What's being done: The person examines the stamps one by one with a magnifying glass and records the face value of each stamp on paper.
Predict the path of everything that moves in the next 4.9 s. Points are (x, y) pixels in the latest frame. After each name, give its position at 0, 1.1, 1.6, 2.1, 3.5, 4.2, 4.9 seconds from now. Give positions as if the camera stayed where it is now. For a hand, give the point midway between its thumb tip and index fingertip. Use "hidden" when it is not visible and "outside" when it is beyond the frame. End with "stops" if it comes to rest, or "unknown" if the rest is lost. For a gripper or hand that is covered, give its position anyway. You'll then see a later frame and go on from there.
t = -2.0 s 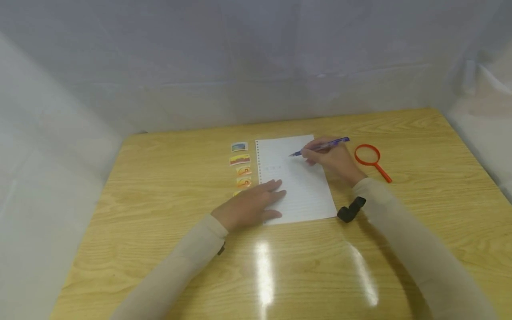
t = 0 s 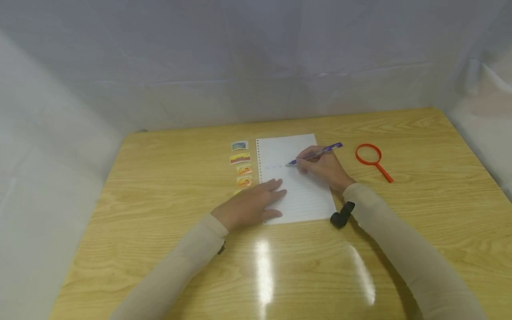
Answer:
blue ballpoint pen: (314, 156) (315, 155) (315, 155) (316, 154) (316, 153) (317, 149) (325, 141)
right hand: (289, 160) (291, 161) (290, 162) (291, 160) (292, 159) (292, 155) (299, 147)

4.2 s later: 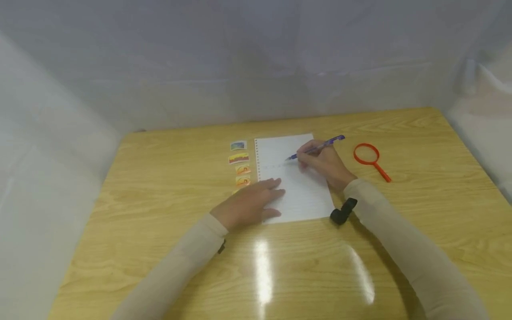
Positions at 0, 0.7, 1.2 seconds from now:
blue ballpoint pen: (315, 148) (324, 141) hidden
left hand: (275, 200) (260, 165) unknown
right hand: (290, 155) (298, 147) unknown

